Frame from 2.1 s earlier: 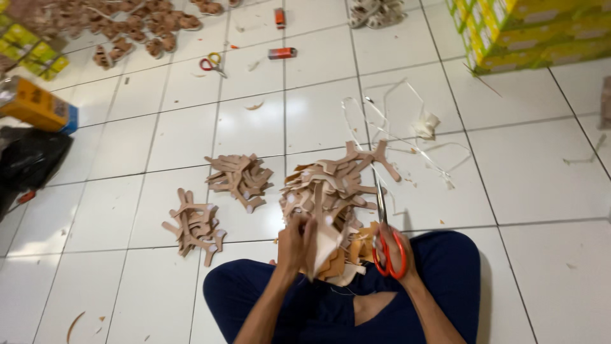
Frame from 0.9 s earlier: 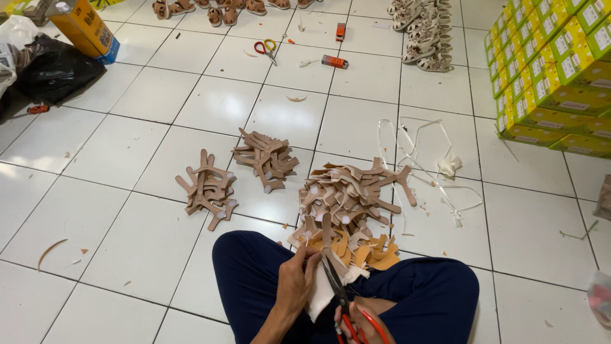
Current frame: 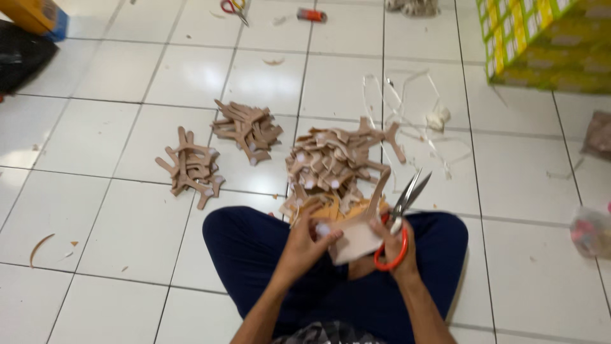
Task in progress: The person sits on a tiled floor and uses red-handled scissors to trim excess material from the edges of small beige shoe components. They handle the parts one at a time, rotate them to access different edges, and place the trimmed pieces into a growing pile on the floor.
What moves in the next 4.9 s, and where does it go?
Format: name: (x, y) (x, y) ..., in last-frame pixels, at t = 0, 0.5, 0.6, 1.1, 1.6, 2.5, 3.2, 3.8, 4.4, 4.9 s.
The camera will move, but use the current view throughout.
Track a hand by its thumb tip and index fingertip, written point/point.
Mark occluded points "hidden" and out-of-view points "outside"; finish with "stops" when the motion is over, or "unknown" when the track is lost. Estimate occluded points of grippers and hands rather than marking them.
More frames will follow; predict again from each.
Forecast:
red-handled scissors: (396, 224) (356, 253) (354, 252) (355, 250) (363, 229) (353, 261) (359, 273) (360, 232) (368, 233) (358, 274)
beige shoe strap with wide lining: (355, 232) (320, 217) (320, 218) (324, 227) (325, 198) (304, 201) (304, 209) (331, 216) (340, 243) (325, 237)
left hand: (337, 235)/(323, 208) (309, 218)/(308, 206) (311, 220)/(311, 209) (318, 224)/(316, 214) (335, 233)/(329, 218) (312, 216)/(312, 214) (312, 226)/(312, 223) (342, 230)/(330, 212) (332, 226)/(332, 226) (318, 219)/(317, 219)
right hand: (372, 221)/(377, 216) (342, 262)/(357, 241) (339, 267)/(356, 244) (342, 263)/(359, 240) (344, 231)/(352, 222) (345, 263)/(340, 262) (363, 256)/(348, 274) (344, 228)/(353, 217) (344, 242)/(351, 232) (362, 265)/(348, 283)

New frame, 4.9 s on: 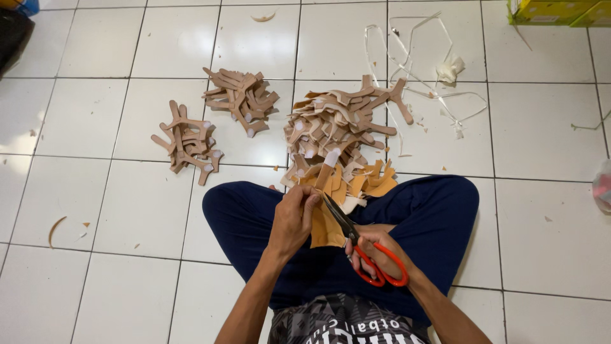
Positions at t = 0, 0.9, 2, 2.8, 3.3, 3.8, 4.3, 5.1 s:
red-handled scissors: (361, 246) (360, 246) (362, 231) (360, 243) (356, 227) (355, 237) (356, 239) (353, 241)
beige shoe strap with wide lining: (324, 212) (325, 209) (280, 177) (286, 187) (309, 196) (295, 174) (298, 179) (323, 185)
left hand: (316, 194)/(315, 193) (317, 197)/(317, 195) (306, 175)/(306, 172) (313, 189)/(312, 187) (333, 199)/(336, 197) (309, 193)/(316, 196) (312, 198)/(316, 199) (319, 200)/(315, 170)
right hand: (363, 238)/(351, 255) (367, 236)/(352, 256) (353, 228)/(347, 225) (355, 240)/(351, 253) (355, 221)/(342, 233) (356, 234)/(342, 242) (358, 236)/(348, 251) (348, 244)/(342, 250)

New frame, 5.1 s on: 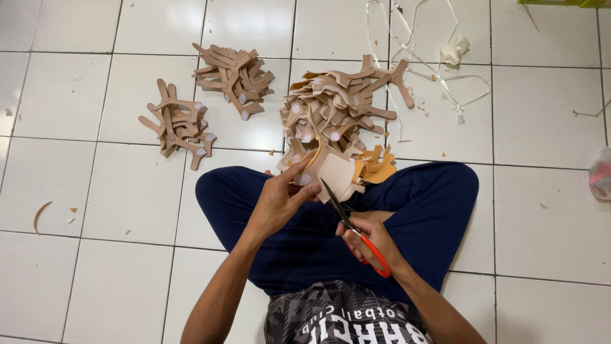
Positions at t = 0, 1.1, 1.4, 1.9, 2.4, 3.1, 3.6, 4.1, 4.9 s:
beige shoe strap with wide lining: (323, 172) (324, 170) (325, 163) (327, 170) (327, 175) (346, 190) (306, 183) (299, 186) (310, 189)
left hand: (318, 188)/(313, 156) (313, 181)/(317, 170) (322, 189)/(317, 169) (317, 177)/(318, 163) (320, 180)/(318, 169) (330, 189)/(329, 184) (300, 166)/(306, 164) (311, 176)/(312, 177) (314, 192)/(311, 173)
right hand: (347, 232)/(341, 237) (348, 233)/(345, 247) (351, 229)/(341, 235) (349, 228)/(347, 242) (350, 226)/(345, 240) (354, 213)/(342, 222) (353, 221)/(345, 227) (353, 221)/(351, 233) (354, 241)/(356, 249)

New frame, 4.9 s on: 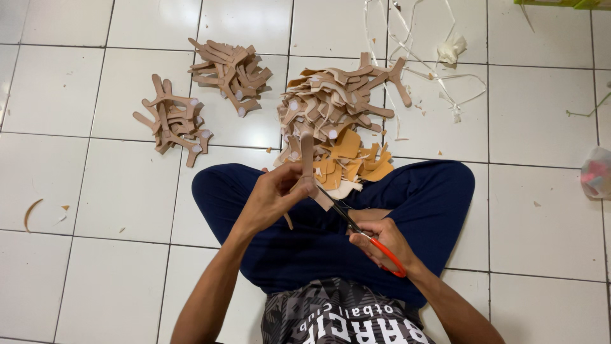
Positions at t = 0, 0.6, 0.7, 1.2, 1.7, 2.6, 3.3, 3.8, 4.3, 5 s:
red-handled scissors: (360, 232) (359, 237) (356, 233) (367, 213) (388, 167) (404, 135) (402, 132) (403, 140) (362, 192) (365, 214)
beige shoe strap with wide lining: (307, 186) (314, 199) (313, 200) (206, 95) (225, 72) stops
beige shoe strap with narrow lining: hidden hidden hidden hidden hidden hidden (375, 78) (361, 120) (337, 181) (320, 169)
left hand: (313, 189)/(310, 170) (313, 193)/(312, 182) (315, 192)/(313, 183) (191, 84)/(170, 74) (254, 119)/(249, 114) (375, 71)/(360, 62) (383, 57)/(384, 54) (370, 114)/(373, 71) (331, 192)/(326, 184) (309, 166)/(307, 160)
right hand: (352, 238)/(354, 246) (350, 235)/(351, 249) (349, 233)/(350, 248) (366, 202)/(357, 218) (390, 153)/(378, 168) (408, 124)/(391, 136) (405, 122)/(388, 136) (385, 138)/(386, 129) (340, 192)/(350, 186) (352, 215)/(351, 206)

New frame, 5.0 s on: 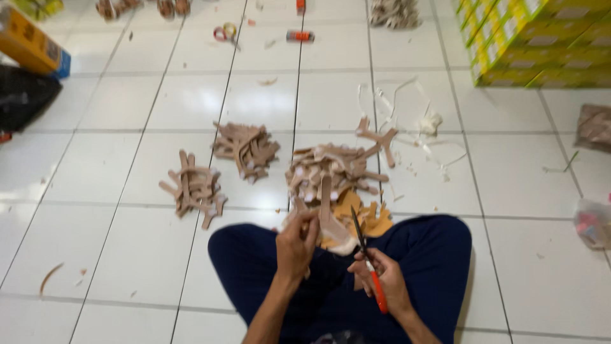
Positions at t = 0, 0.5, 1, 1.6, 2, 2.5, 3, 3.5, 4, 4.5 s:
red-handled scissors: (369, 265) (358, 278) (385, 236) (363, 267) (365, 266) (369, 241) (373, 246) (361, 289) (360, 293) (379, 244)
beige shoe strap with narrow lining: (325, 222) (327, 223) (347, 237) (321, 226) (325, 234) (341, 209) (329, 231) (311, 210) (305, 216) (340, 237)
left hand: (315, 220)/(313, 214) (322, 229)/(319, 224) (334, 241)/(325, 221) (321, 235)/(314, 221) (326, 239)/(320, 225) (345, 252)/(343, 240) (338, 237)/(340, 236) (319, 227)/(320, 229) (318, 232)/(319, 233) (346, 262)/(348, 264)
right hand: (357, 265)/(356, 258) (368, 262)/(346, 286) (362, 238)/(370, 233) (348, 283)/(364, 259) (350, 278)/(365, 255) (352, 245)/(359, 233) (355, 248)/(361, 238) (364, 279)/(350, 299) (368, 279)/(348, 302) (356, 247)/(362, 238)

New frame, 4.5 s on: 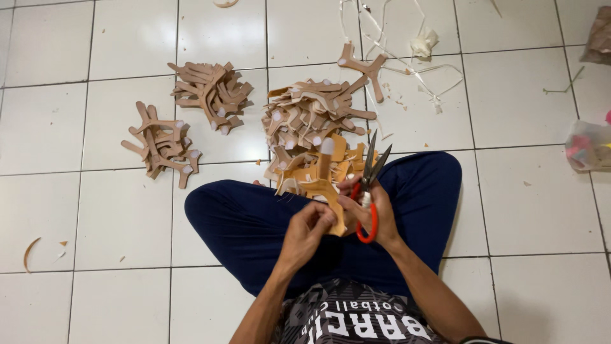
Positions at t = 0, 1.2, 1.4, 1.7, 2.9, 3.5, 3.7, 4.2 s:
red-handled scissors: (367, 194) (357, 224) (354, 234) (357, 233) (362, 204) (349, 217) (341, 222) (345, 224)
beige shoe strap with narrow lining: (325, 189) (316, 193) (315, 195) (316, 197) (294, 207) (256, 186) (251, 184) (258, 190)
left hand: (333, 214)/(335, 216) (311, 185)/(309, 184) (309, 188)/(307, 186) (310, 192)/(308, 191) (327, 208)/(321, 200) (286, 177)/(285, 162) (282, 173)/(279, 157) (290, 178)/(289, 165)
right hand: (342, 199)/(348, 189) (347, 227)/(345, 227) (352, 231)/(345, 243) (354, 227)/(347, 240) (345, 203)/(346, 194) (339, 217)/(333, 213) (338, 221)/(329, 228) (340, 226)/(338, 238)

